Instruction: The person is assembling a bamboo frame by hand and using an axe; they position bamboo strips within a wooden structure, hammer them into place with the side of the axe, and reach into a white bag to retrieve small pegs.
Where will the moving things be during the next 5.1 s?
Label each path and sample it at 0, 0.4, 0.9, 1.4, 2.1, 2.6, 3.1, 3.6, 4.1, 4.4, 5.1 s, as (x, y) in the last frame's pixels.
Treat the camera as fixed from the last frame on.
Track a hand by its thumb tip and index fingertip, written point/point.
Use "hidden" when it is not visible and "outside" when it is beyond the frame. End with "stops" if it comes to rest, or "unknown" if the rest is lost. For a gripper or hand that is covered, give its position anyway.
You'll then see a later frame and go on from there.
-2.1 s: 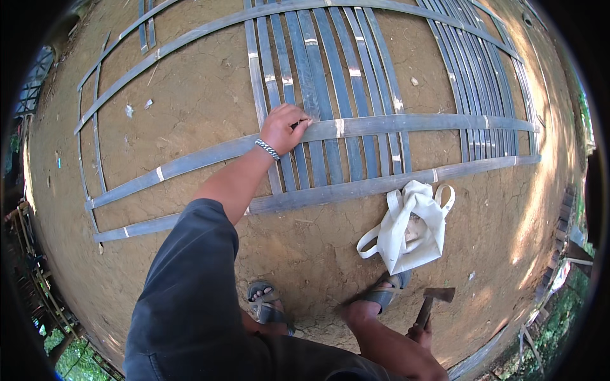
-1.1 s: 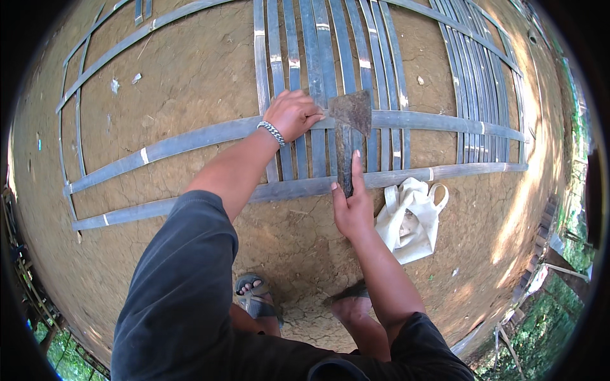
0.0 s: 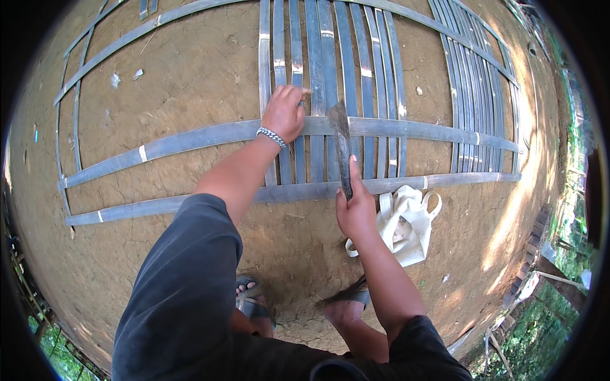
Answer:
small axe with dark wooden handle: (341, 138) (335, 136) (350, 132) (365, 143) (451, 279) (405, 296) (394, 282) (394, 283) (400, 282) (406, 279) (432, 238)
left hand: (293, 101)/(306, 87) (293, 102)/(306, 87) (294, 103)/(306, 88) (295, 100)/(307, 83) (295, 108)/(299, 91) (393, 219)/(394, 217) (387, 212)/(385, 208) (381, 207)/(379, 206) (393, 229)/(397, 224) (388, 256)/(391, 249) (292, 109)/(289, 108)
right hand: (338, 189)/(353, 155) (334, 187)/(346, 156) (341, 181)/(361, 148) (338, 184)/(357, 157) (440, 320)/(458, 293) (385, 309)/(399, 304) (371, 298)/(388, 292) (371, 298)/(389, 292) (374, 301)/(391, 290) (380, 298)/(395, 288) (405, 275)/(425, 254)

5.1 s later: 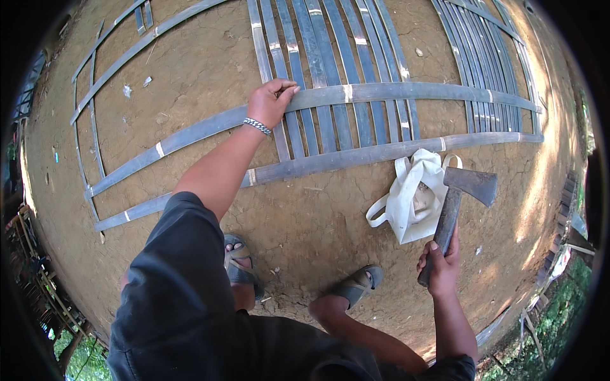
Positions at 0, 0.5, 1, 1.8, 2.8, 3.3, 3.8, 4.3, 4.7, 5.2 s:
small axe with dark wooden handle: (457, 203) (371, 170) (352, 138) (336, 115) (329, 111) (327, 114) (325, 108) (352, 125) (459, 262) (422, 275)
small thin peg: (298, 89) (307, 99) (310, 100) (314, 100) hidden hidden hidden hidden hidden hidden
left hand: (296, 89)/(293, 89) (304, 100)/(302, 97) (310, 102)/(305, 101) (308, 102)/(302, 102) (277, 92)/(282, 75) (278, 94)/(283, 76) (277, 95)/(282, 76) (276, 91)/(280, 73) (271, 102)/(266, 85) (413, 189)/(413, 186)
right hand: (431, 244)/(451, 221) (347, 217)/(372, 186) (334, 189)/(358, 158) (331, 162)/(346, 128) (331, 159)/(343, 127) (329, 162)/(343, 129) (328, 159)/(340, 125) (355, 180)/(366, 141) (437, 294)/(458, 278) (397, 284)/(413, 282)

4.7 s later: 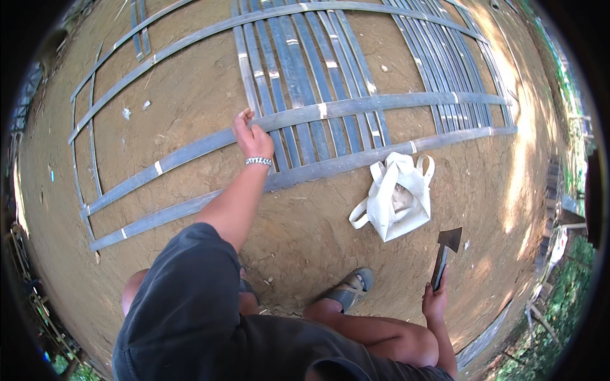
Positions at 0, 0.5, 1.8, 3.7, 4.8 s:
small axe with dark wooden handle: (445, 251) (413, 272) (411, 272) (296, 134) (298, 130)
left hand: (250, 125)/(246, 110) (386, 187)/(386, 185) (397, 177)/(394, 177) (269, 127)/(267, 125) (265, 126)/(265, 122)
right hand: (429, 285)/(447, 265) (389, 284)/(405, 280) (387, 290)/(405, 283) (297, 179)/(308, 147) (298, 170)/(308, 140)

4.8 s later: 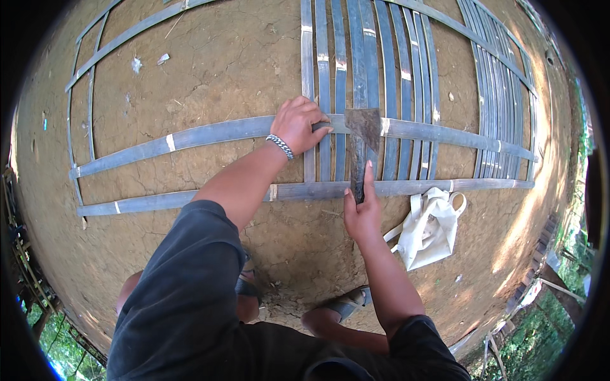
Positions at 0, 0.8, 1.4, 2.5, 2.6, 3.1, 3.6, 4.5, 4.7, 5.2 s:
small axe with dark wooden handle: (360, 143) (344, 139) (376, 161) (425, 288) (420, 281) (403, 279) (415, 274) (408, 276) stops
left hand: (320, 122)/(321, 117) (296, 108)/(304, 94) (300, 109)/(307, 96) (308, 121)/(292, 133) (300, 112)/(286, 127) (298, 102)/(298, 121) (399, 186)/(394, 177) (419, 207)/(416, 204) (419, 206)/(417, 203) (422, 218)/(421, 212)
right hand: (346, 187)/(368, 159) (337, 185)/(354, 158) (339, 190)/(359, 165) (399, 310)/(419, 298) (396, 306)/(415, 294) (385, 308)/(402, 293) (390, 300)/(407, 288) stops

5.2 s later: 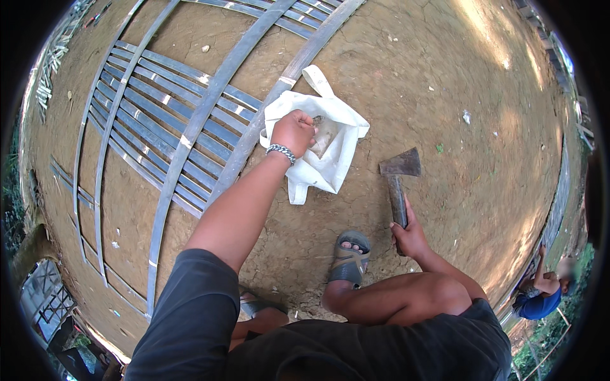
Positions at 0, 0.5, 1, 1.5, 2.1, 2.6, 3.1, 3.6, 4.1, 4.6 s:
small axe with dark wooden handle: (397, 177) (404, 176) (408, 170) (411, 171) (410, 168) (406, 164) (404, 163) (408, 167) (412, 174) (413, 172)
small thin peg: (315, 122) hidden hidden hidden hidden hidden hidden (170, 174) (175, 174) (177, 171)
left hand: (315, 130)/(309, 126) (322, 131)/(322, 120) (159, 199)/(156, 193) (157, 213)/(153, 206) (156, 213)/(152, 207) (158, 213)/(152, 208) (161, 199)/(157, 196) (171, 176)/(161, 173) (176, 176)/(170, 172) (178, 173)/(170, 171)
right hand: (391, 225)/(404, 195) (398, 222)/(409, 191) (405, 217)/(414, 185) (412, 217)/(421, 185) (416, 215)/(423, 182) (412, 217)/(422, 184) (410, 217)/(419, 184) (413, 217)/(421, 187) stops

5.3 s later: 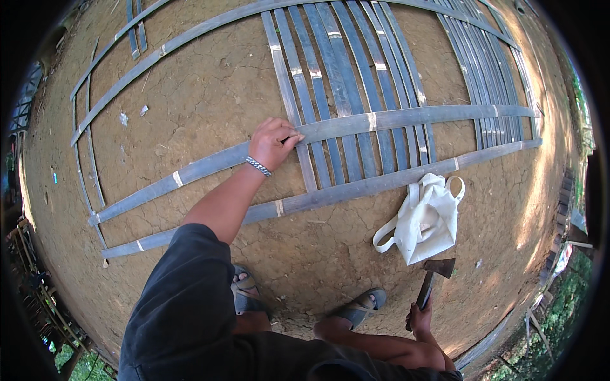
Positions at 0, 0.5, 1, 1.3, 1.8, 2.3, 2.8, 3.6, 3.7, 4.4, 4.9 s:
small axe with dark wooden handle: (433, 277) (445, 241) (335, 160) (328, 156) (342, 156) (342, 161) (316, 162) (317, 157) (321, 155) (450, 251) (434, 307)
left hand: (300, 138)/(294, 136) (302, 139)/(295, 140) (301, 140)/(296, 140) (301, 141)/(295, 140) (284, 131)/(286, 118) (285, 128)/(287, 115) (283, 128)/(285, 116) (283, 127)/(283, 116) (282, 126)/(282, 115) (301, 126)/(287, 126) (303, 127)/(285, 121)
right hand: (413, 306)/(431, 290) (434, 270)/(451, 249) (329, 205)/(343, 174) (330, 201)/(340, 171) (333, 201)/(348, 171) (328, 201)/(338, 173) (326, 200)/(332, 170) (334, 198)/(332, 165) (335, 197)/(335, 165) (444, 290)/(460, 265) (413, 333)/(430, 318)

